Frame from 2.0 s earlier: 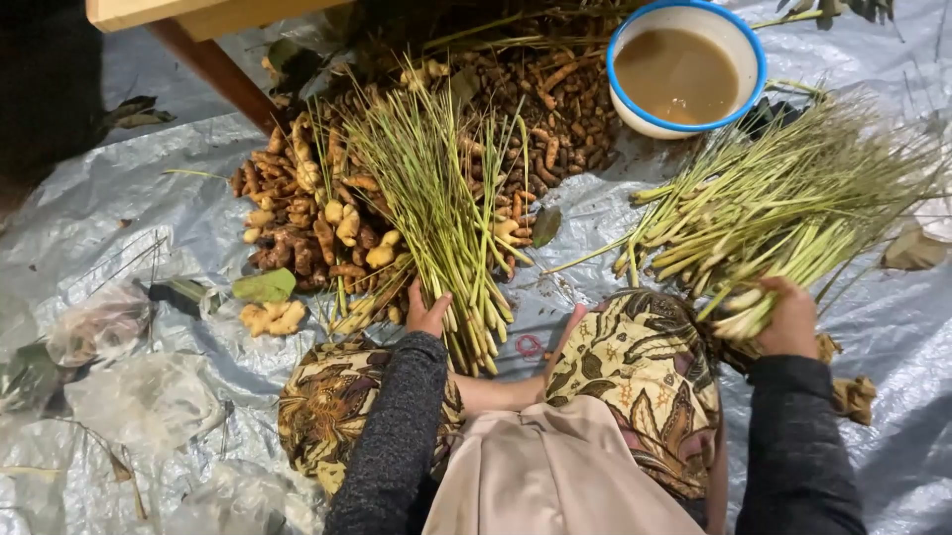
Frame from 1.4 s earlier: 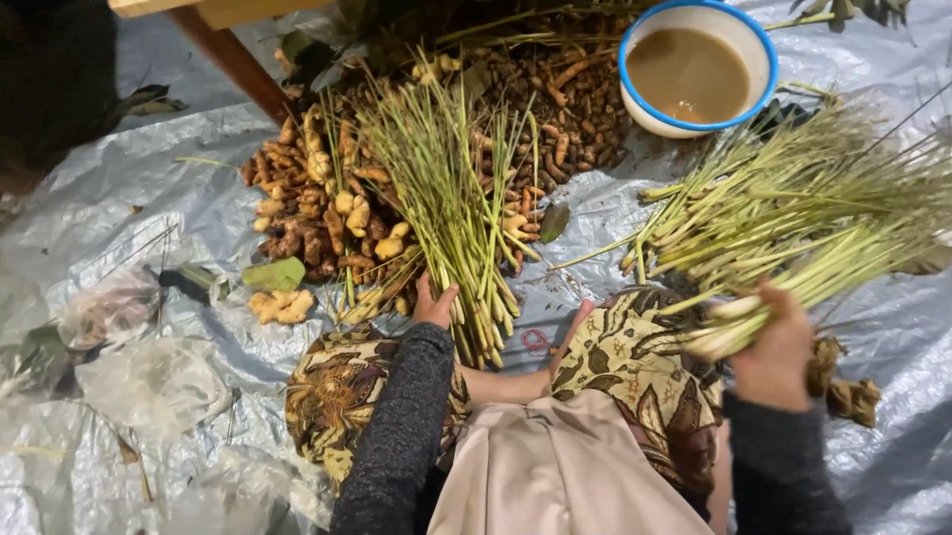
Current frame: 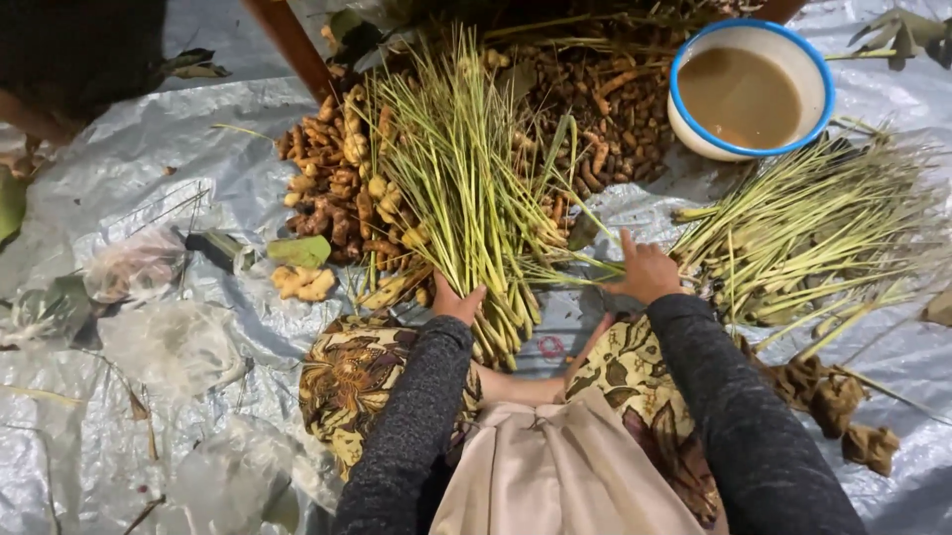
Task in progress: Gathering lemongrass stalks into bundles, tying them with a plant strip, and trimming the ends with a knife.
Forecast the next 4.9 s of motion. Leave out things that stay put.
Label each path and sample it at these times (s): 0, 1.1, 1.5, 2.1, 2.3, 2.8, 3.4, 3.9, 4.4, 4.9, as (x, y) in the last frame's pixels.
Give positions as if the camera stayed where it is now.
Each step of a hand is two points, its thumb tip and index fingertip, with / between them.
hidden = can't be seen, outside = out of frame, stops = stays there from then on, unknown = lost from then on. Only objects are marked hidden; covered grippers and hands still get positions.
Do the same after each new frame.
dark green scouring pad: hidden (611, 388) (577, 281) (702, 290) (682, 285) hidden hidden (512, 260) (531, 375) hidden
few lemongrass stalks: (692, 245) (585, 251) hidden hidden hidden hidden hidden hidden hidden hidden
bunch of lemongrass: hidden hidden hidden (778, 236) (762, 234) (476, 235) (260, 267) (470, 251) (448, 250) (346, 209)
left hand: (480, 281)/(433, 269) (455, 266)/(428, 266) (466, 271)/(426, 266) (472, 269)/(425, 266) (461, 270)/(418, 264) (494, 295)/(484, 285) (340, 261)/(355, 242) (483, 285)/(486, 278) (457, 258)/(470, 260) (376, 235)/(403, 238)
right hand: (605, 290)/(628, 228) (542, 313)/(546, 279) (548, 234)/(560, 228) (714, 249)/(738, 256) (683, 276)/(704, 251) (517, 338)/(506, 315) (535, 294)/(526, 295) (489, 224)/(474, 211) (495, 317)/(492, 292) (555, 297)/(546, 284)

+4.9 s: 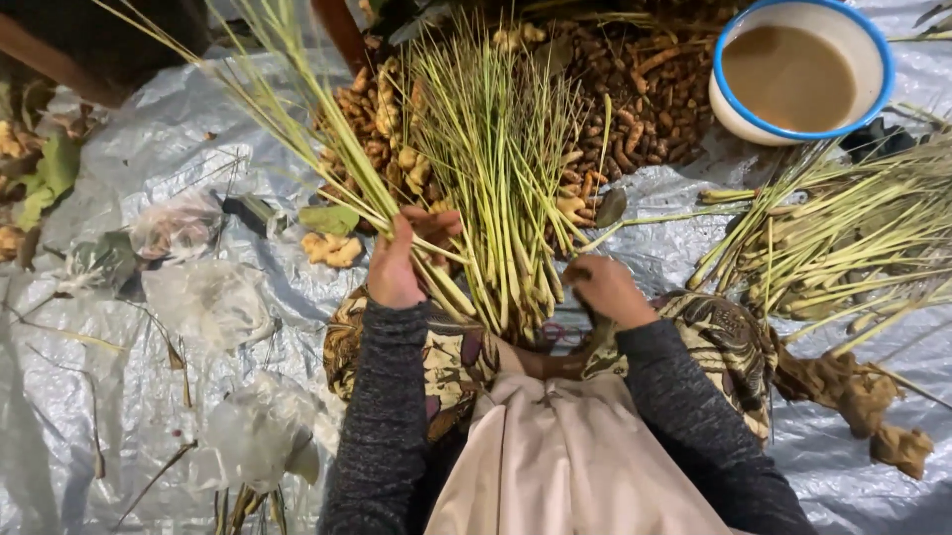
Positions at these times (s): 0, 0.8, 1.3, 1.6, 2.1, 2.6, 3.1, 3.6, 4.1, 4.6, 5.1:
dark green scouring pad: hidden hidden hidden hidden hidden hidden hidden (684, 256) (553, 291) (554, 309) (554, 327)
bunch of lemongrass: (364, 186) (417, 213) (474, 232) (484, 229) (459, 226) (445, 157) hidden hidden hidden hidden hidden
small bunch of lemongrass: hidden hidden hidden hidden hidden hidden (776, 195) (754, 186) (531, 172) (530, 221) (603, 214)
left hand: (394, 213)/(421, 217) (450, 251)/(468, 238) (487, 264)/(508, 259) (491, 258)/(510, 270) (452, 238)/(472, 258) (462, 202)/(479, 210) (494, 242)/(456, 212) (523, 245)/(505, 223) (539, 261)/(547, 263) (507, 269)/(520, 283) (540, 294)/(537, 294)
right hand: (575, 284)/(567, 271) (611, 284)/(617, 267) (511, 308)/(503, 292) (522, 301)/(512, 296) (522, 338)/(528, 353) (601, 281)/(600, 281) (694, 192)/(716, 182) (734, 220)/(728, 228) (539, 304)/(552, 295) (534, 274)/(528, 262) (556, 258)/(546, 278)

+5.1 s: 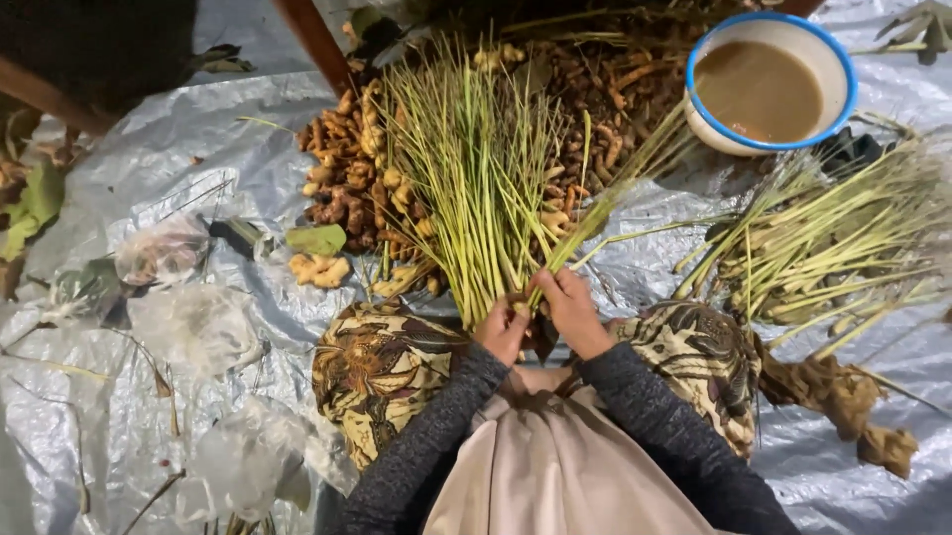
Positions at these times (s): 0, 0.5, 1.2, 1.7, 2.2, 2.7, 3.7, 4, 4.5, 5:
dark green scouring pad: (543, 336) hidden hidden (624, 283) (596, 311) hidden hidden hidden (792, 292) hidden
small bunch of lemongrass: (588, 226) (579, 239) (623, 243) (685, 233) hidden hidden hidden hidden hidden hidden
loose pile of lemongrass: (826, 245) (826, 245) (826, 245) (826, 245) (826, 245) (826, 245) (871, 234) (858, 227) (865, 218) (866, 219)
left hand: (529, 304)/(527, 305) (543, 326)/(541, 326) (552, 344)/(552, 353) (568, 366)/(562, 367) (535, 324)/(537, 313) (540, 255)/(539, 264) (500, 219)/(477, 184) (493, 222)/(471, 192) stops
right hand: (544, 268)/(534, 288) (556, 271)/(547, 285) (607, 252)/(595, 263) (665, 230)/(657, 244) (582, 248)/(593, 246) (526, 305)/(528, 285) (785, 274)/(802, 273) outside (824, 237)/(859, 245) (777, 229)/(802, 243)

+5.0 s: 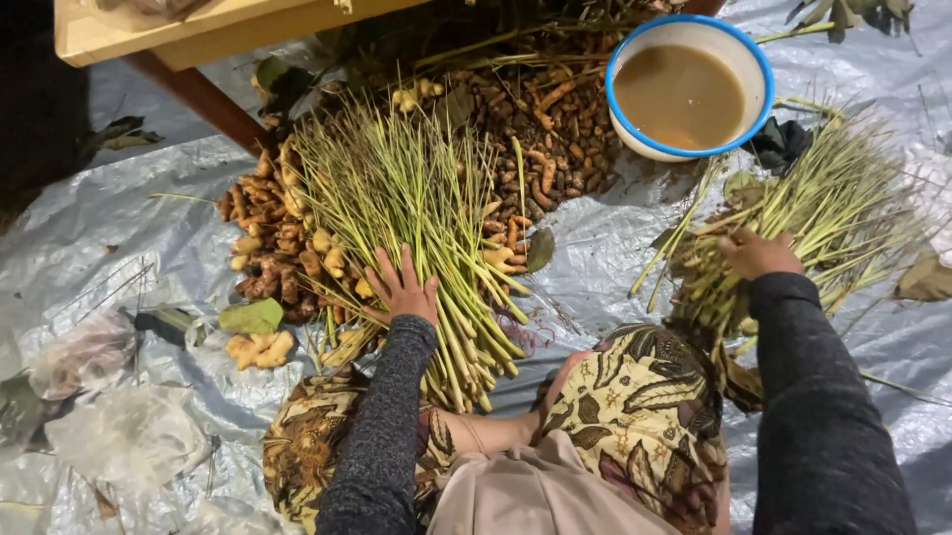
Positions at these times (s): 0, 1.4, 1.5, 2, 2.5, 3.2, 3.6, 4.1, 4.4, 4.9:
dark green scouring pad: hidden hidden hidden (560, 323) (506, 333) (482, 387) (501, 379) (469, 389) (483, 371) (486, 382)
loose pile of lemongrass: (796, 215) (794, 235) (794, 243) (781, 276) stops
single lemongrass stalk: hidden hidden hidden hidden hidden hidden hidden (498, 326) (486, 342) (480, 335)
left hand: (430, 269)/(405, 243) (437, 295)/(392, 256) (419, 320)/(377, 284) (393, 338)/(388, 336) (419, 347)/(425, 340) (469, 409)/(464, 383) (502, 415)/(490, 408) (456, 382)/(465, 391) (477, 394)/(491, 425) (471, 376)/(489, 385)
right hand: (716, 232)/(742, 239) (750, 300)/(776, 275) (755, 298)/(806, 269) (603, 297)/(577, 292) (497, 320)/(507, 312) (480, 374)/(473, 373) (474, 368)/(484, 345) (449, 402)/(460, 385) (482, 350)/(485, 347) (489, 374)/(477, 367)

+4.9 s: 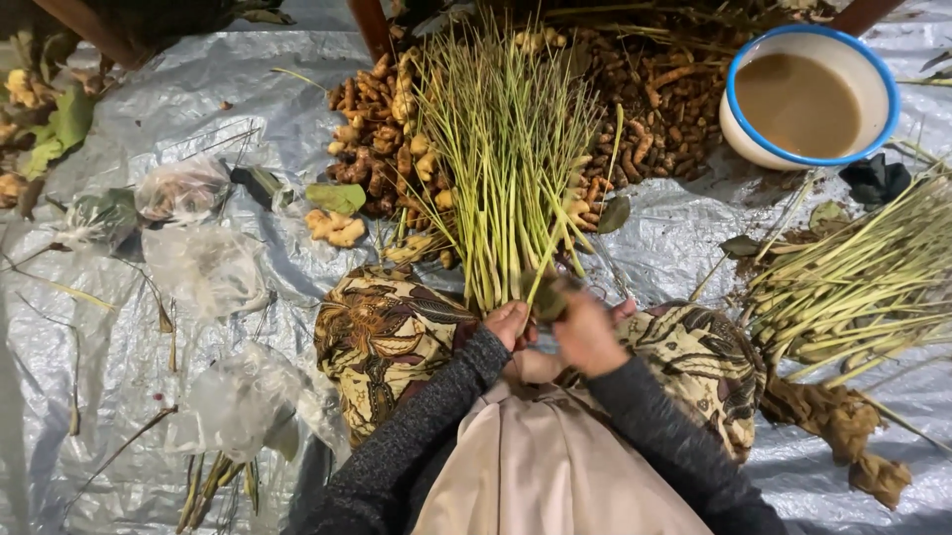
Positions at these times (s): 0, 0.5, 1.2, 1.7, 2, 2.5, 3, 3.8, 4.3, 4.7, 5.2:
dark green scouring pad: (549, 294) (566, 285) (580, 276) (541, 291) (546, 287) (563, 278) (564, 274) (566, 277) (544, 290) (596, 262) (675, 246)
single lemongrass stalk: (547, 260) (574, 263) (574, 264) (559, 264) (556, 260) (565, 266) (564, 277) (563, 281) (544, 283) (570, 300) (540, 303)
left hand: (522, 301)/(535, 315) (528, 316)/(535, 344) (533, 306)/(549, 334) (520, 302)/(525, 325) (523, 310)/(526, 319) (541, 322)/(537, 336) (532, 327)/(537, 348) (527, 330)/(538, 336) (526, 324)/(531, 332) (535, 346)/(540, 357) (516, 323)/(530, 321)
right hand: (557, 286)/(542, 281) (564, 295)/(557, 276) (568, 280)/(562, 291) (535, 287)/(540, 281) (541, 312)/(538, 279) (557, 264)/(556, 271) (566, 268)/(573, 284) (562, 267)/(565, 262) (541, 296)/(537, 294) (603, 250)/(595, 246) (696, 233)/(694, 234)

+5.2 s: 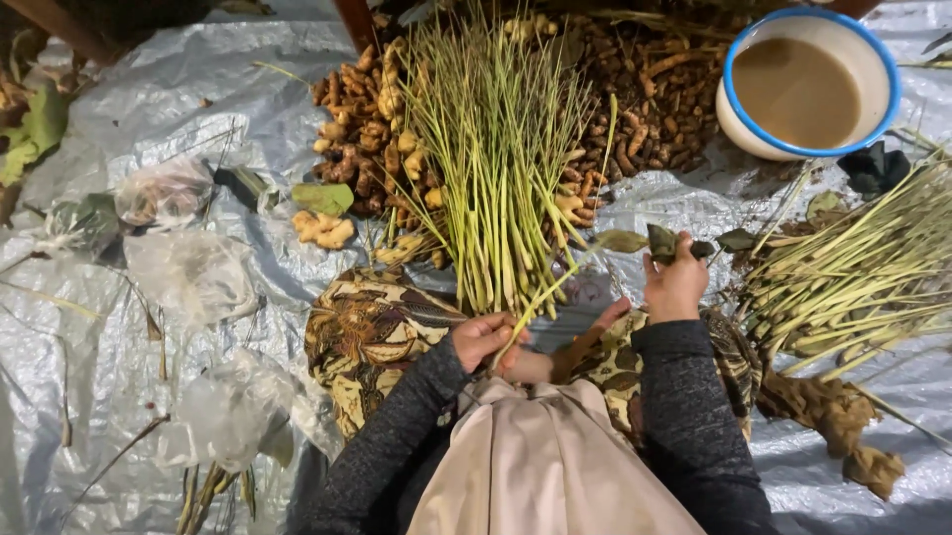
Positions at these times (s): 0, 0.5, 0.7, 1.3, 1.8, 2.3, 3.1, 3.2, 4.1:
dark green scouring pad: (669, 245) (581, 304) (549, 292) (669, 234) (558, 251) (554, 316) (569, 276) (594, 268) (552, 278)
single lemongrass stalk: (533, 308) (515, 302) (526, 292) (662, 227) stops
single lemongrass stalk: hidden hidden hidden hidden hidden (524, 284) (558, 288) (576, 293) (546, 282)
left hand: (509, 325)/(523, 322) (516, 320)/(517, 260) (533, 324)/(532, 265) (541, 336)/(551, 317) (519, 294)/(527, 283) (521, 302)/(524, 314) (533, 326)/(533, 328) (540, 338)/(543, 348) (524, 317)/(529, 325)
right hand: (691, 232)/(688, 233) (591, 320)/(575, 284) (533, 294)/(537, 277) (659, 237)/(672, 234) (546, 256)/(559, 246) (539, 325)/(560, 327) (573, 269)/(592, 248) (600, 260)/(617, 242) (567, 270)/(552, 256)

